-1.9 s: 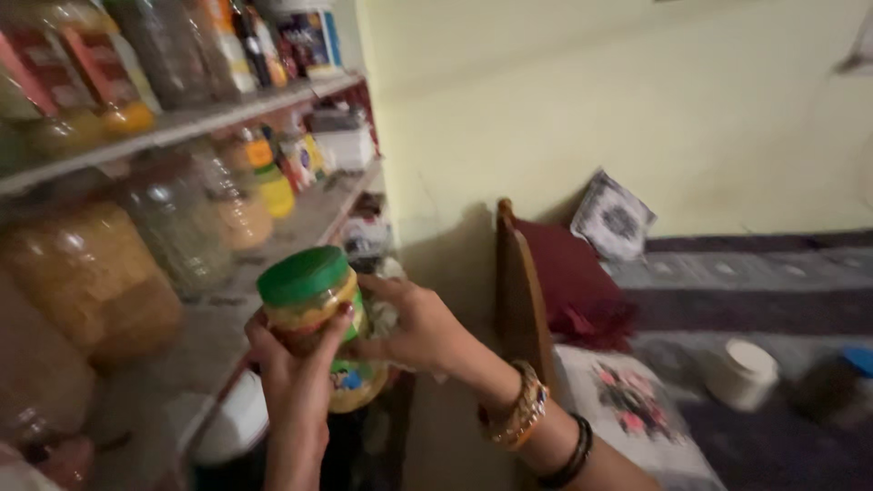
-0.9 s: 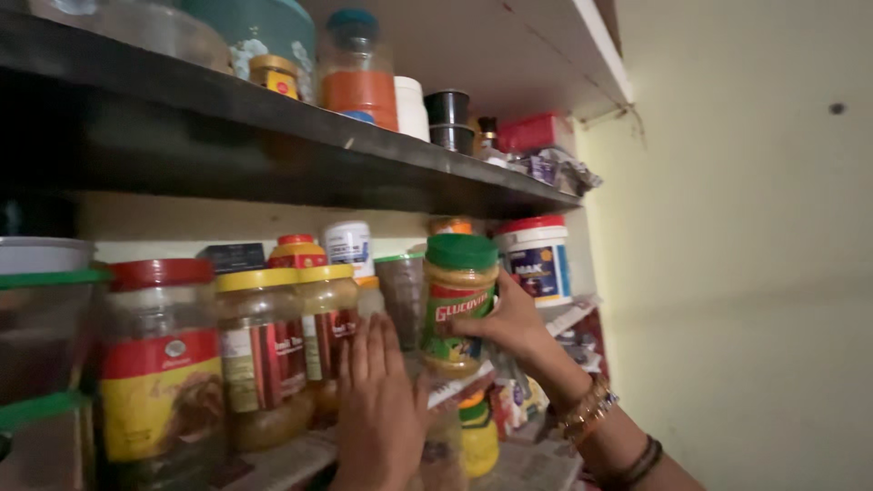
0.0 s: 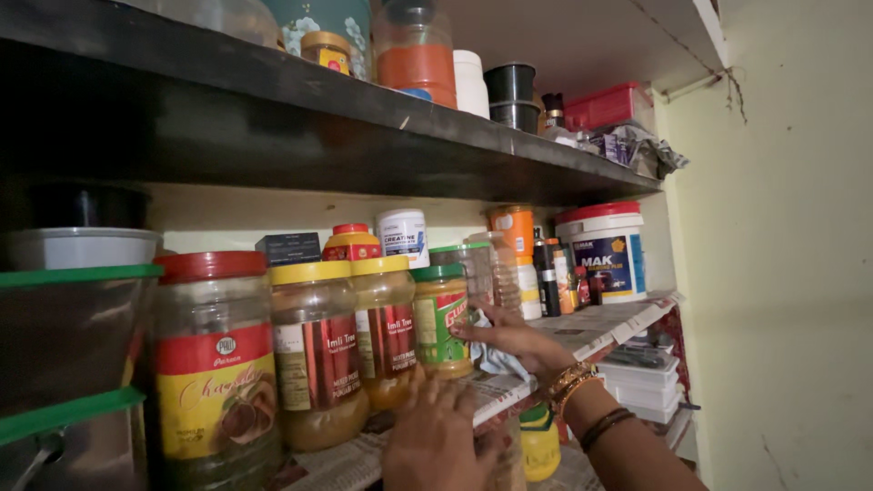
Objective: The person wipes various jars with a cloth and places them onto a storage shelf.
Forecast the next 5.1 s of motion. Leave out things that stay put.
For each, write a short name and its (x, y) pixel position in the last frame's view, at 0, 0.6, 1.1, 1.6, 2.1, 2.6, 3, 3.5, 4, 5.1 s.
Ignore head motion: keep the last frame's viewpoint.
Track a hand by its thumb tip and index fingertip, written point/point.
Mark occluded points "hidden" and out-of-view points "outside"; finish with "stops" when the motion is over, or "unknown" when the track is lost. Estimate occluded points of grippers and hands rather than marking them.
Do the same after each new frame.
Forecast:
crumpled white cloth: (499, 357) (495, 356) (493, 360) (497, 365) (557, 392) outside outside hidden hidden hidden
left hand: (508, 429)/(463, 381) (502, 456)/(472, 382) (506, 460)/(471, 389) (518, 460)/(486, 390) (538, 442)/(495, 398) (548, 483)/(514, 428) outside unknown
right hand: (455, 329)/(466, 299) (456, 342)/(461, 305) (448, 354)/(465, 306) (459, 365)/(469, 316) (516, 378)/(497, 341) outside/(621, 446) outside unknown

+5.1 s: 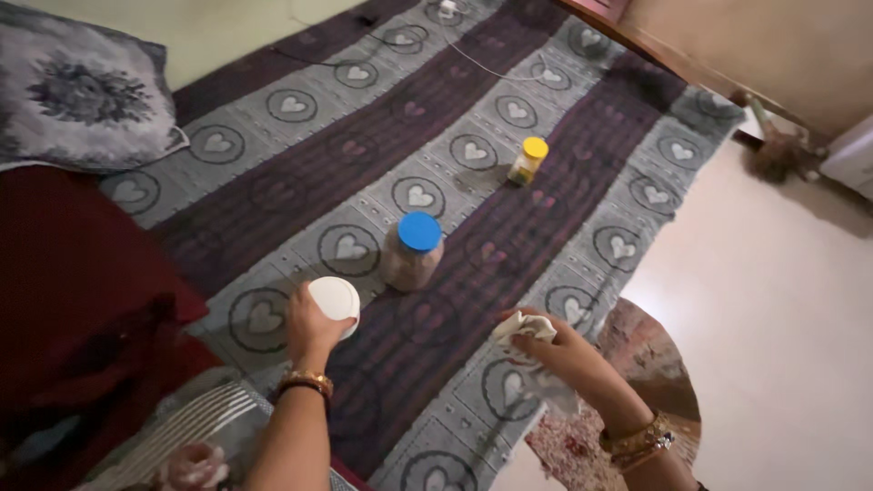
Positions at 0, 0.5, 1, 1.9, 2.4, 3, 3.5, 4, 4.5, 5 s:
crumpled white cloth: (535, 352) (459, 262) (385, 295) hidden hidden (402, 377) (341, 438) (427, 335) stops
white plastic jar: (331, 308) (406, 347) (382, 348) (421, 472) (400, 382) outside outside outside hidden hidden
left hand: (355, 319)/(314, 284) (415, 370)/(370, 317) (414, 376)/(351, 308) outside/(298, 334) (429, 385)/(341, 307) outside outside unknown
right hand: (514, 338)/(500, 321) (453, 318)/(466, 257) (368, 423)/(388, 407) (453, 343)/(387, 353) (504, 344)/(442, 312) (437, 455)/outside outside (476, 447)/(404, 441) unknown

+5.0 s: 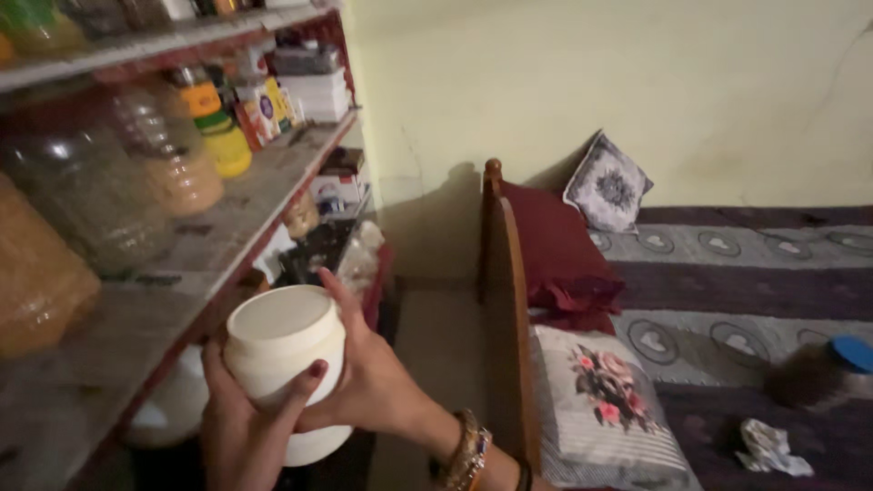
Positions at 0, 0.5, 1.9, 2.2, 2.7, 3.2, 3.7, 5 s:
white plastic jar: (291, 368) (315, 151) outside outside outside stops
left hand: (319, 368)/(236, 321) (249, 123)/(161, 48) (159, 7)/outside outside outside outside outside outside
right hand: (289, 425)/(329, 269) (286, 170)/(344, 79) outside outside outside outside outside outside

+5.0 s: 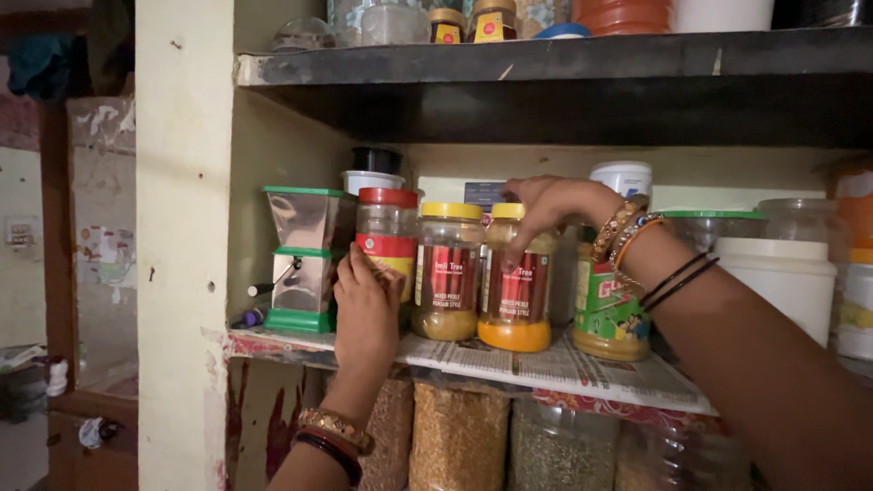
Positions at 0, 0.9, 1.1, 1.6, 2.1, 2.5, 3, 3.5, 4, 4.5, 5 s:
green-lidded Glucovita jar: (611, 297) (631, 292) (622, 292) (683, 299) (683, 299) (683, 299) (683, 299) (683, 299) hidden hidden hidden
white plastic jar: (775, 293) (775, 293) (775, 293) (762, 308) (705, 299) (697, 300) (699, 300) (699, 300) (699, 300) hidden hidden
yellow-lidded jar of orange-yellow powder: (518, 278) (545, 275) (545, 275) (545, 275) (545, 275) (545, 275) (545, 275) (545, 275) hidden hidden hidden
left hand: (400, 277)/(350, 244) (460, 271)/(444, 236) (546, 276)/(525, 245) (637, 324)/(580, 229) (644, 340)/(586, 236) (646, 337)/(590, 237) (642, 306)/(588, 233) (833, 386)/(766, 289) outside outside unknown
right hand: (513, 268)/(507, 197) (592, 325)/(629, 283) (589, 327)/(612, 280) (726, 308)/(870, 231) (679, 309)/(754, 268) (676, 308)/(733, 265) (700, 323)/(815, 258) outside unknown

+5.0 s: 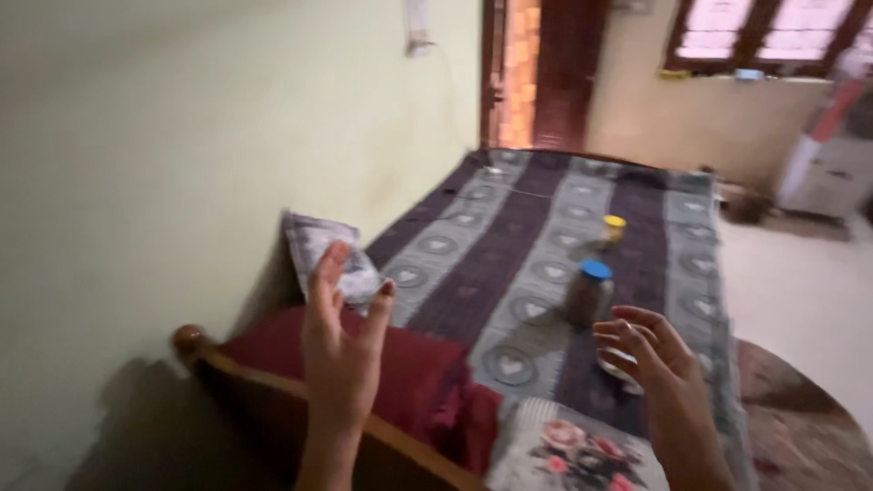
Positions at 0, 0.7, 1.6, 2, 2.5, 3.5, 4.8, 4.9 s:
crumpled white cloth: (621, 371) (621, 371) (621, 371) (621, 371) (621, 371) (605, 388) (640, 225) (635, 230)
clear jar with blue lid: (588, 293) (588, 293) (588, 293) (588, 293) (588, 293) (588, 293) (601, 266) (602, 262)
left hand: (387, 287)/(342, 243) (772, 353)/(716, 317) outside/(854, 298) outside/(863, 270) (658, 309)/(639, 315) (605, 352)/(593, 365) (621, 267)/(595, 244) (621, 262)/(598, 242)
right hand: (629, 324)/(613, 315) outside outside outside outside (697, 169)/(687, 175) (636, 208)/(625, 208) (632, 212)/(621, 214)

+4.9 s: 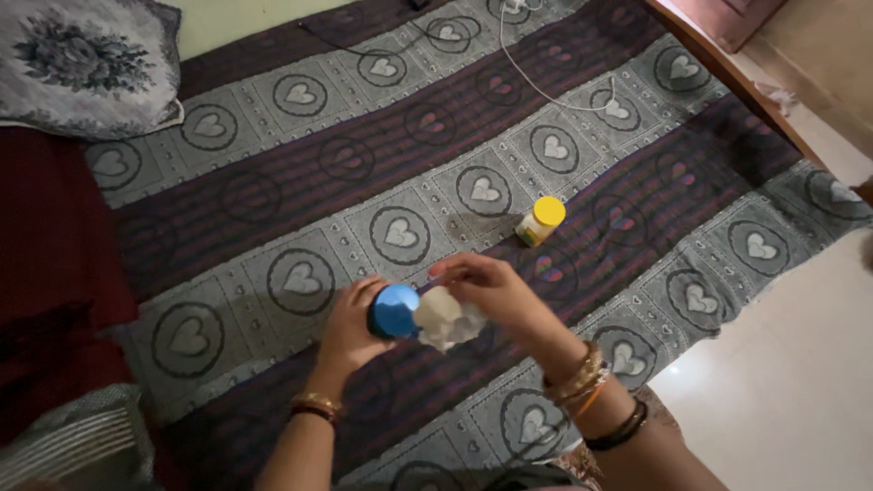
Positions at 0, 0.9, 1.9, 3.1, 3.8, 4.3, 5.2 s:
crumpled white cloth: (447, 319) (430, 321) (547, 316) (414, 426) stops
clear jar with blue lid: (390, 314) (419, 302) (495, 348) outside outside outside hidden
left hand: (399, 343)/(387, 286) (412, 298)/(384, 267) (506, 386)/(444, 262) outside outside unknown
right hand: (454, 287)/(436, 275) (464, 300)/(469, 259) (563, 282)/(504, 268) outside/(459, 456) outside unknown

